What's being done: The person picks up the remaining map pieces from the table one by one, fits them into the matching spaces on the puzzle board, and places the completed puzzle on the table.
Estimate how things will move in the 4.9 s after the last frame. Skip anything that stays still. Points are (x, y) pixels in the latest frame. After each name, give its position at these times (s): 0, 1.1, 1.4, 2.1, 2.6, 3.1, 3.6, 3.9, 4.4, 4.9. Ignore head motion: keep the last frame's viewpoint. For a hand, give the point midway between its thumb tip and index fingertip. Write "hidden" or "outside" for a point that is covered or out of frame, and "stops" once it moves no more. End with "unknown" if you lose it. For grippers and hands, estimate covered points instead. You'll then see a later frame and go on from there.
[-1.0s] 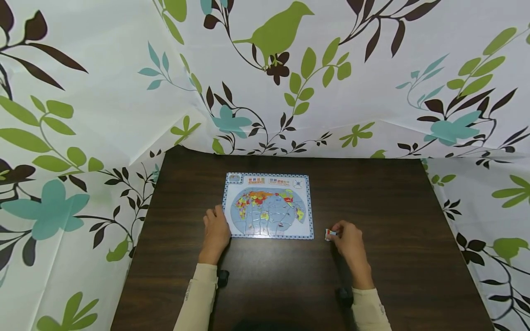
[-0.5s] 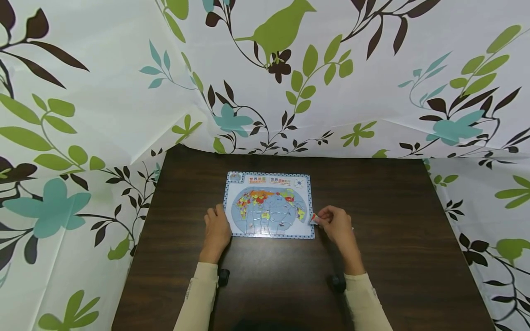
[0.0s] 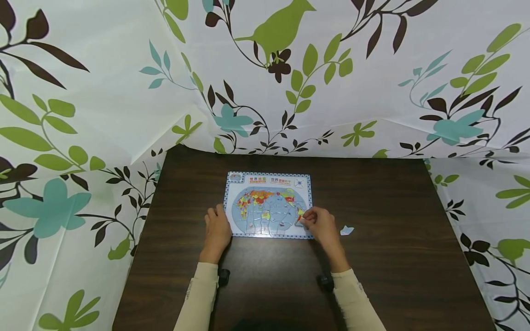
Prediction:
light blue puzzle piece: (347, 231) (347, 231) (347, 231) (347, 231) (347, 230) (346, 229) (349, 229) (344, 225) (330, 214) (308, 213)
right hand: (302, 221) (296, 227) (296, 227) (295, 229) (321, 214) (352, 228) (354, 231) (352, 229) (336, 219) (312, 214)

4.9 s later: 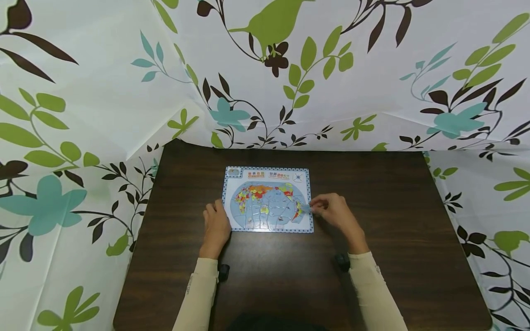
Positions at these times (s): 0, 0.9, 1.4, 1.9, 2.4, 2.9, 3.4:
light blue puzzle piece: (306, 209) (299, 216) (297, 217) (297, 217) (297, 217) (299, 214) (297, 219)
right hand: (311, 209) (295, 225) (290, 225) (289, 228) (289, 226) (296, 212) (288, 229)

